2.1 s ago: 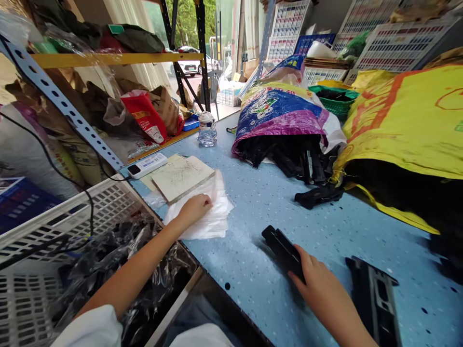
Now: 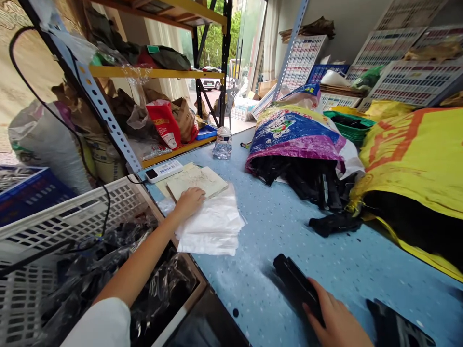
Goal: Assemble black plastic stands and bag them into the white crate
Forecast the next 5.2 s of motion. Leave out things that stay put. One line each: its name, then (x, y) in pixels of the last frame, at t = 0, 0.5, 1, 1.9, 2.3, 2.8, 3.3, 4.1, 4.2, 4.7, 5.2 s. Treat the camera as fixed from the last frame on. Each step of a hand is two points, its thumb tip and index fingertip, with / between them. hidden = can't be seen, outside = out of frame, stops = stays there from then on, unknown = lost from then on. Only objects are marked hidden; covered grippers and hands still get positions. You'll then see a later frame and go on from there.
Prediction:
black plastic stand: (298, 287) (298, 287) (299, 288) (297, 286) (297, 284) (298, 286) (287, 281) (217, 207) (217, 208) (228, 206) (277, 231)
clear plastic bag: hidden hidden hidden hidden hidden hidden hidden (205, 218) (205, 218) (213, 215) (260, 190)
left hand: (205, 199)/(207, 198) (215, 219)/(214, 221) (210, 212)/(212, 209) (217, 200)/(217, 195) (210, 224)/(212, 218) (213, 217)/(213, 220) (209, 209)/(214, 211) (201, 195)/(207, 194) (201, 195)/(206, 194) (217, 198)/(222, 198) (259, 219)/(272, 218)
right hand: (310, 304)/(307, 282) (309, 305)/(308, 281) (308, 305)/(307, 282) (309, 305)/(308, 281) (311, 304)/(308, 280) (309, 304)/(308, 281) (292, 296)/(290, 272) (223, 217)/(228, 211) (222, 216)/(227, 211) (226, 210)/(231, 209) (272, 223)/(267, 217)

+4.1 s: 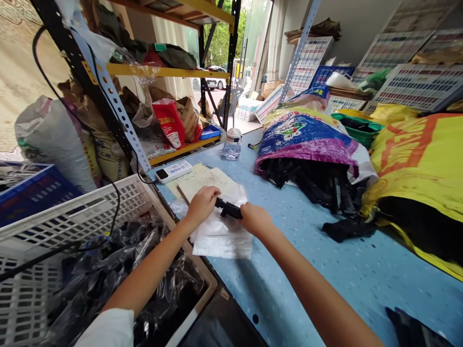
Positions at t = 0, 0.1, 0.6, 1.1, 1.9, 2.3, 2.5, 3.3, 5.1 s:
black plastic stand: (231, 209) (231, 210) (243, 208) (306, 237) (339, 255) (326, 261) (328, 262) (352, 268) hidden
clear plastic bag: (221, 220) (221, 220) (233, 218) (290, 196) (341, 223) (317, 232) (333, 237) (352, 238) hidden
left hand: (216, 196)/(221, 195) (216, 196)/(221, 196) (236, 201)/(241, 201) (289, 225)/(303, 224) (356, 233)/(335, 220) (336, 246)/(317, 232) (340, 263)/(317, 239) (358, 296)/(387, 306) unknown
right hand: (237, 219)/(242, 213) (237, 218)/(241, 213) (241, 213)/(246, 212) (301, 230)/(291, 222) (335, 246)/(324, 237) (343, 301)/(339, 286) (345, 305)/(343, 290) (342, 299)/(352, 291) unknown

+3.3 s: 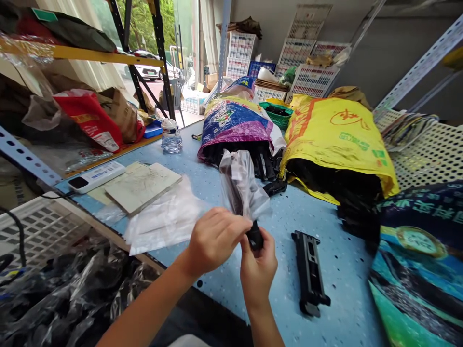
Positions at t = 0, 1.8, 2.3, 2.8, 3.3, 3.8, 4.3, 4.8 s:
black plastic stand: (244, 210) hidden outside hidden hidden hidden hidden hidden
black plastic stand: (310, 272) hidden hidden (274, 248) (299, 246) (282, 245) (280, 248) (244, 238)
clear plastic bag: (243, 189) hidden outside hidden hidden hidden hidden hidden
clear plastic bag: hidden hidden hidden hidden hidden (170, 210) (176, 208) (182, 216)

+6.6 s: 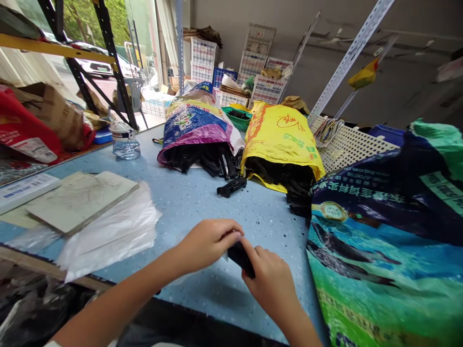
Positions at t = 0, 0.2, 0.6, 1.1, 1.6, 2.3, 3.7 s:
black plastic stand: (241, 256) (232, 236) (253, 265) (246, 253) (245, 253) (259, 272) (219, 241)
clear plastic bag: (196, 234) (204, 230) (207, 229) (200, 214) (235, 205) (244, 213) (210, 221)
left hand: (239, 233)/(244, 239) (247, 270)/(251, 273) (236, 257)/(237, 249) (221, 226)/(218, 230) (215, 223)/(211, 231) (234, 223)/(235, 223) (225, 223)/(217, 211)
right hand: (251, 267)/(240, 243) (250, 259)/(241, 233) (248, 266)/(242, 242) (239, 259)/(243, 233) (250, 268)/(245, 241) (260, 272)/(249, 253) (226, 258)/(235, 238)

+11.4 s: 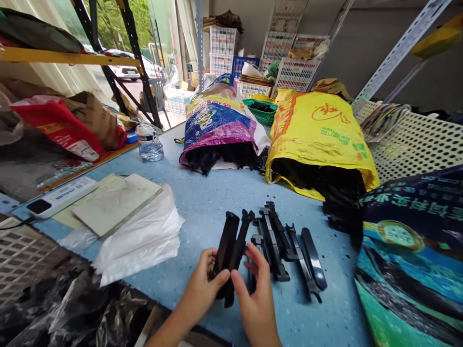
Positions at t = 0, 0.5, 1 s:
black plastic stand base: (226, 251) (216, 286) (216, 282)
black plastic stand arm: (239, 251) (231, 271) (234, 261)
left hand: (230, 272)/(224, 259) (215, 280)/(232, 261) (228, 301)/(222, 269)
right hand: (237, 273)/(249, 249) (232, 281)/(240, 257) (226, 289)/(227, 292)

